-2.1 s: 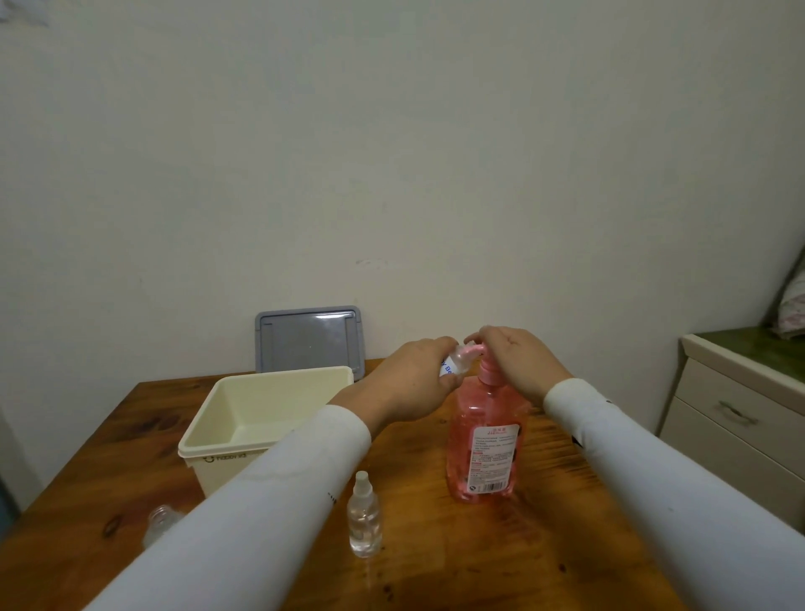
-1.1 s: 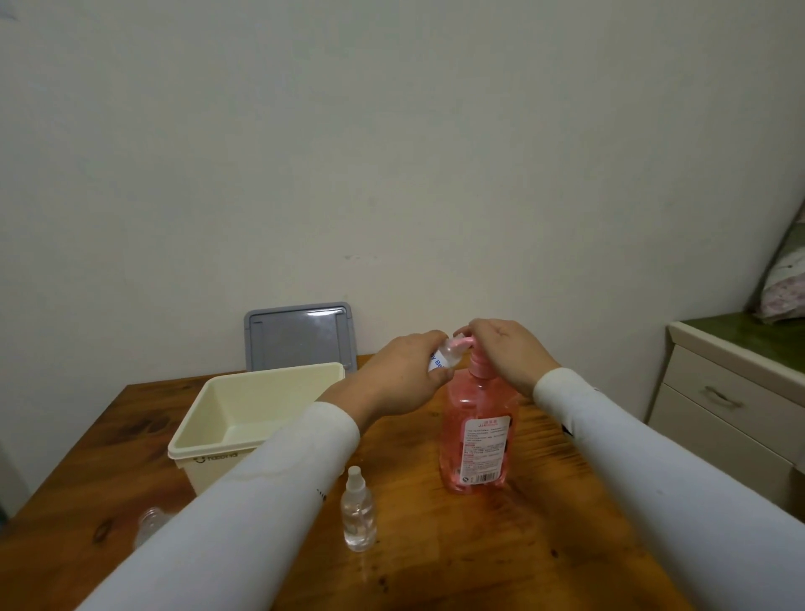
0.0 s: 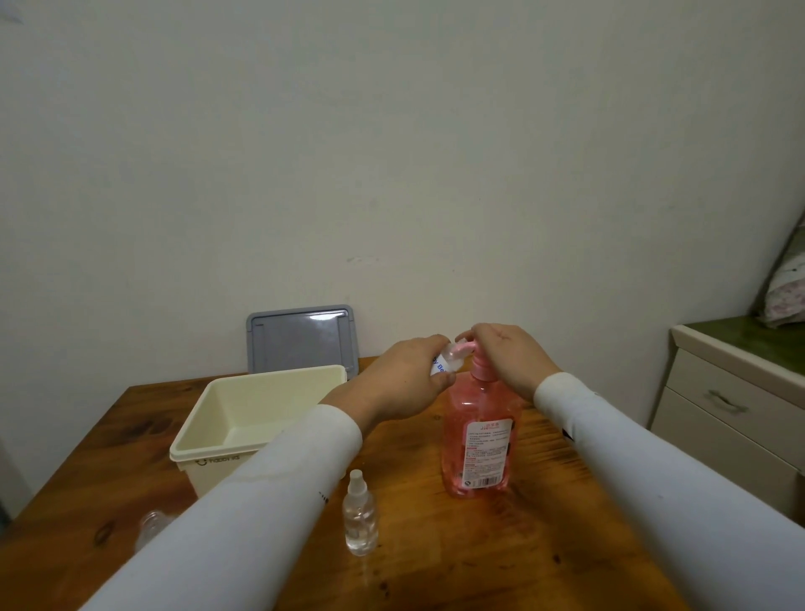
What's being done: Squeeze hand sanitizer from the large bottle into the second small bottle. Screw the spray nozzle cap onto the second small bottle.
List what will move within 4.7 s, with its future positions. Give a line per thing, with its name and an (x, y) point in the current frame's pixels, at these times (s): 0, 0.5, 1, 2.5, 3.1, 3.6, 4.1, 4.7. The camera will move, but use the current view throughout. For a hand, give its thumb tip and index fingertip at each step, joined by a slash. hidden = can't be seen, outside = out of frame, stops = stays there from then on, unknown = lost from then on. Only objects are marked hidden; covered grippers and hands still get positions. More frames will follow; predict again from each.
small clear bottle with blue and orange label: (444, 363) (443, 360) (443, 356) (425, 363) (313, 412) (212, 510) (186, 529) (193, 524)
white spray nozzle cap with tube: hidden hidden hidden hidden (260, 604) (260, 604) (255, 609) (264, 459)
left hand: (460, 369)/(456, 350) (460, 366)/(456, 346) (458, 363)/(455, 345) (447, 367)/(436, 348) (343, 401)/(332, 376) (244, 491)/(233, 462) (215, 516)/(206, 477) (221, 509)/(214, 475)
right hand: (479, 340)/(461, 338) (478, 326)/(457, 339) (477, 320)/(455, 333) (478, 292)/(460, 306) (380, 358)/(373, 348) (267, 568)/(251, 535) outside/(237, 608) (257, 468)/(255, 439)

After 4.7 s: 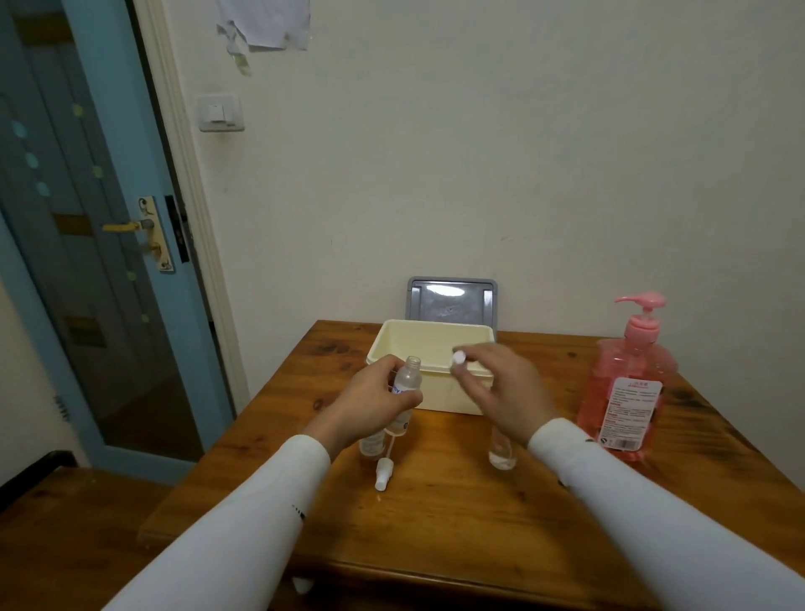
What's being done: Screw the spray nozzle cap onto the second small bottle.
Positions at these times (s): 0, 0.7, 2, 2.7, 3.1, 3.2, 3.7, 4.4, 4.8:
small clear bottle with blue and orange label: (404, 394) (426, 397) (455, 380) (464, 384) (462, 385) (464, 385) (461, 386) stops
white spray nozzle cap with tube: (459, 360) (506, 292) (482, 341) (496, 351) (501, 351) stops
left hand: (424, 389)/(416, 368) (447, 399)/(436, 373) (478, 378)/(470, 353) (489, 385)/(485, 358) (488, 390)/(483, 361) (489, 391)/(486, 362) (485, 391)/(482, 365) stops
right hand: (456, 364)/(451, 347) (506, 287)/(505, 277) (480, 339)/(474, 318) (477, 333)/(483, 347) (476, 349)/(484, 353) (474, 344)/(483, 350) (475, 354)/(484, 363) (474, 346)/(484, 363) (480, 342)/(483, 363)

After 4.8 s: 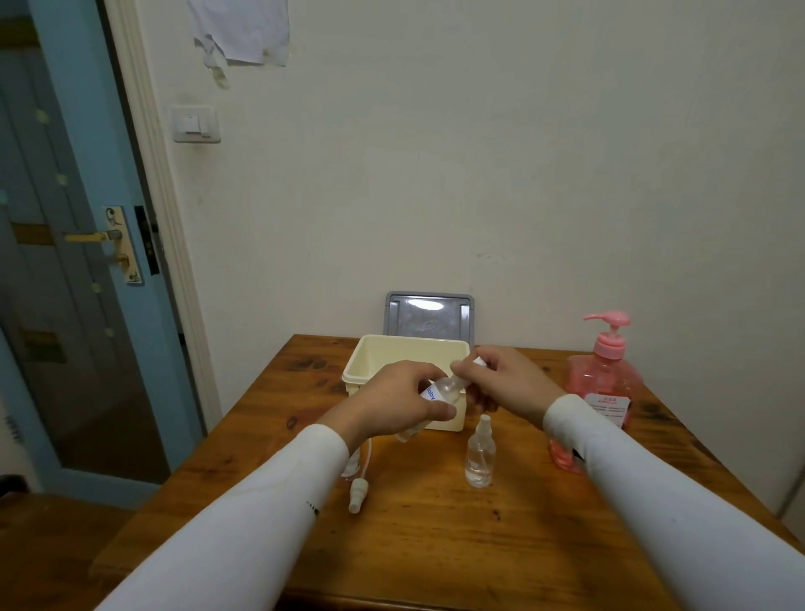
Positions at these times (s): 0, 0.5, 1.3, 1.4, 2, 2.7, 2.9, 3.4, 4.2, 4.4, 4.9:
small clear bottle with blue and orange label: (433, 398) (433, 397) (428, 394) (427, 395) (434, 400) (441, 387) (455, 403) (443, 405) (422, 436) (425, 445) (430, 445)
white spray nozzle cap with tube: (475, 365) (475, 369) (470, 371) (467, 375) (466, 390) (461, 338) (467, 340) (457, 345) (421, 400) (424, 410) (429, 410)
left hand: (457, 405)/(451, 381) (458, 404)/(454, 377) (454, 404)/(448, 378) (452, 404)/(446, 379) (458, 412)/(455, 384) (466, 370)/(461, 360) (468, 377)/(479, 379) (460, 381)/(467, 378) (437, 421)/(427, 408) (438, 434)/(428, 419) (437, 431)/(425, 401)
right hand: (452, 360)/(455, 381) (444, 362)/(455, 372) (446, 365)/(452, 380) (448, 374)/(451, 384) (452, 347)/(466, 405) (450, 344)/(437, 355) (460, 341)/(435, 348) (446, 347)/(428, 361) (465, 363)/(468, 350) (472, 377)/(479, 354) (479, 387)/(491, 360)

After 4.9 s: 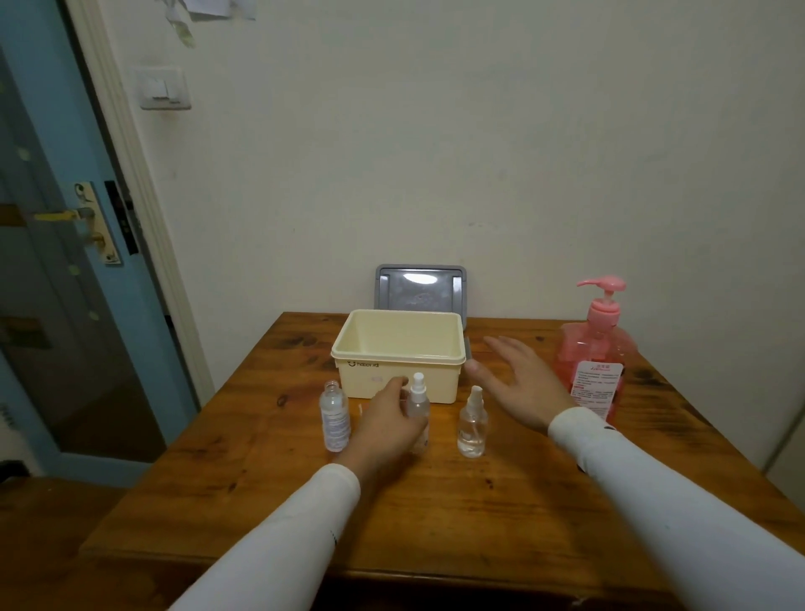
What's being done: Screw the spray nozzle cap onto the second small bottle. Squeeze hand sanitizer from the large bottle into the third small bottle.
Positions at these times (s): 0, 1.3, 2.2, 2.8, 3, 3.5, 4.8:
small clear bottle with pale lavender label: (335, 418) (428, 296) (593, 274) (587, 284) (592, 275) (591, 274) (585, 284)
left hand: (427, 405)/(415, 376) (430, 308)/(412, 271) (572, 309)/(573, 274) (574, 316)/(571, 279) (578, 308)/(577, 270) (580, 309)/(578, 271) (577, 319)/(575, 280)
right hand: (468, 360)/(482, 332) (542, 282)/(547, 264) (600, 257)/(584, 282) (598, 276)/(581, 290) (600, 262)/(591, 285) (600, 265)/(586, 283) (595, 279)/(578, 290)

